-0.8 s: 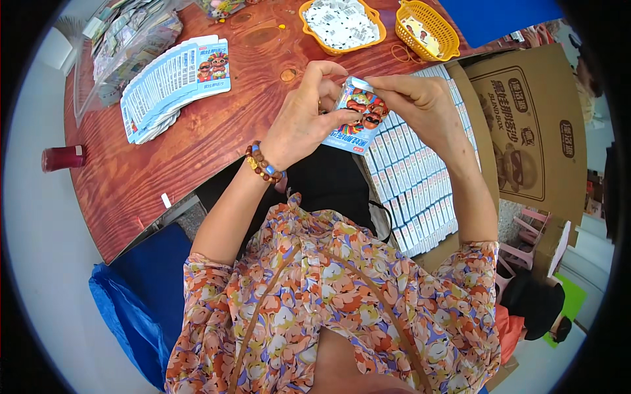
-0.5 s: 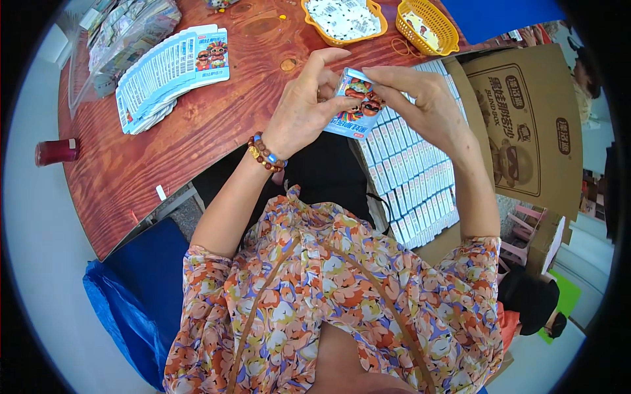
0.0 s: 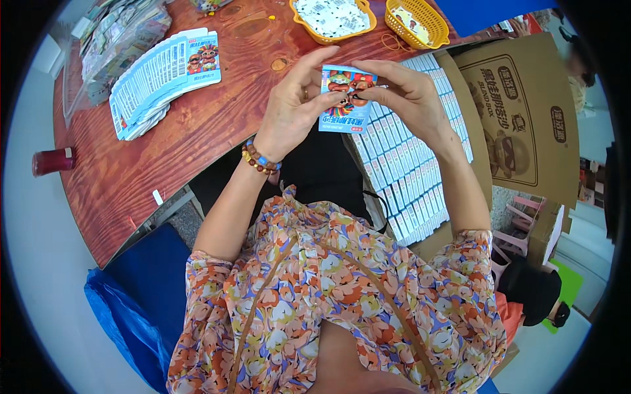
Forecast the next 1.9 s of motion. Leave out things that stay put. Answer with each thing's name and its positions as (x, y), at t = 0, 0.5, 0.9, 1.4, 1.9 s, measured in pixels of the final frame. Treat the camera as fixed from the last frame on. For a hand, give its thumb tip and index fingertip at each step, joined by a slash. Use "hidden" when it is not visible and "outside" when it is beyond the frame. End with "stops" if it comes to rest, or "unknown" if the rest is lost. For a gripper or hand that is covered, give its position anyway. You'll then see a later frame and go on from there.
small light-blue blind box with cartoon print: (346, 99) (344, 105) (352, 100) (357, 107) (341, 105)
right hand: (368, 92)/(355, 64) (356, 89)/(349, 73) (369, 83)/(364, 69) (383, 88)/(375, 80) (358, 88)/(354, 74)

